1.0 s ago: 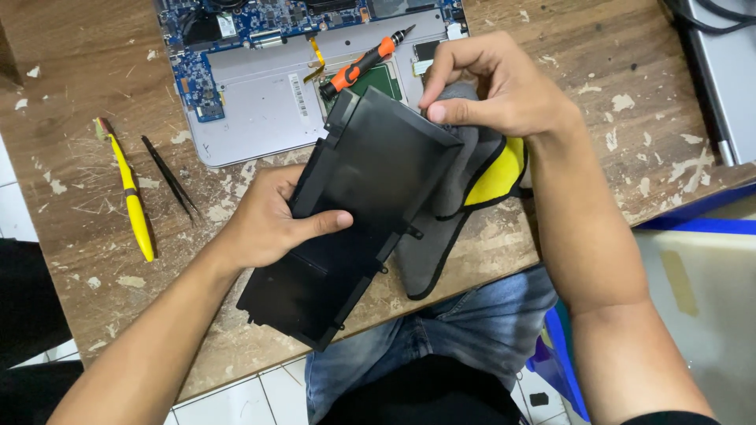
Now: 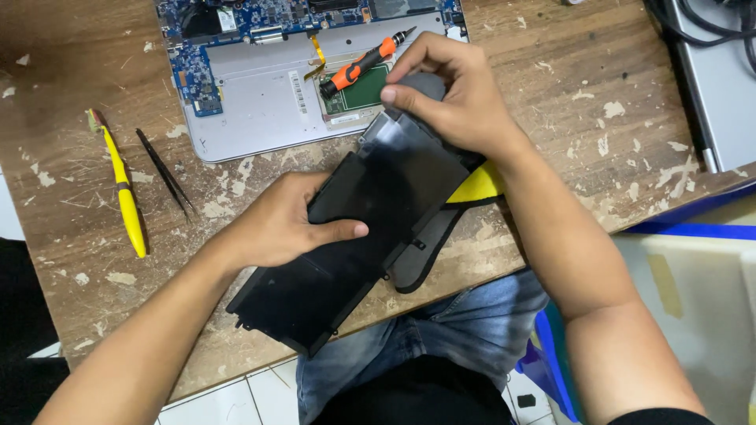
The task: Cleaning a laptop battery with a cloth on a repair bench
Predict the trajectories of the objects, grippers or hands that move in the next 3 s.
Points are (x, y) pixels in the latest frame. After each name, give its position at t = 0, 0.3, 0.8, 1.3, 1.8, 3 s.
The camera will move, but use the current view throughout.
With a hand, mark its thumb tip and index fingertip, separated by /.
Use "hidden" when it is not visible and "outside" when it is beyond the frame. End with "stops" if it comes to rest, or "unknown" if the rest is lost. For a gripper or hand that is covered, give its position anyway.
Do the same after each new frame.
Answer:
black laptop battery: (351, 234) (349, 220) (347, 217) (339, 206) (335, 192) (277, 130)
gray and yellow cloth: (456, 196) (461, 185) (467, 189) (463, 185) (449, 181) (440, 190)
left hand: (367, 228)/(333, 220) (356, 216)/(344, 203) (353, 214)/(349, 197) (345, 205)/(342, 184) (335, 187)/(328, 166) (263, 138)/(253, 123)
right hand: (381, 91)/(394, 80) (409, 107)/(420, 93) (446, 121)/(445, 116) (446, 114)/(446, 102) (427, 105)/(433, 94) (384, 112)/(367, 113)

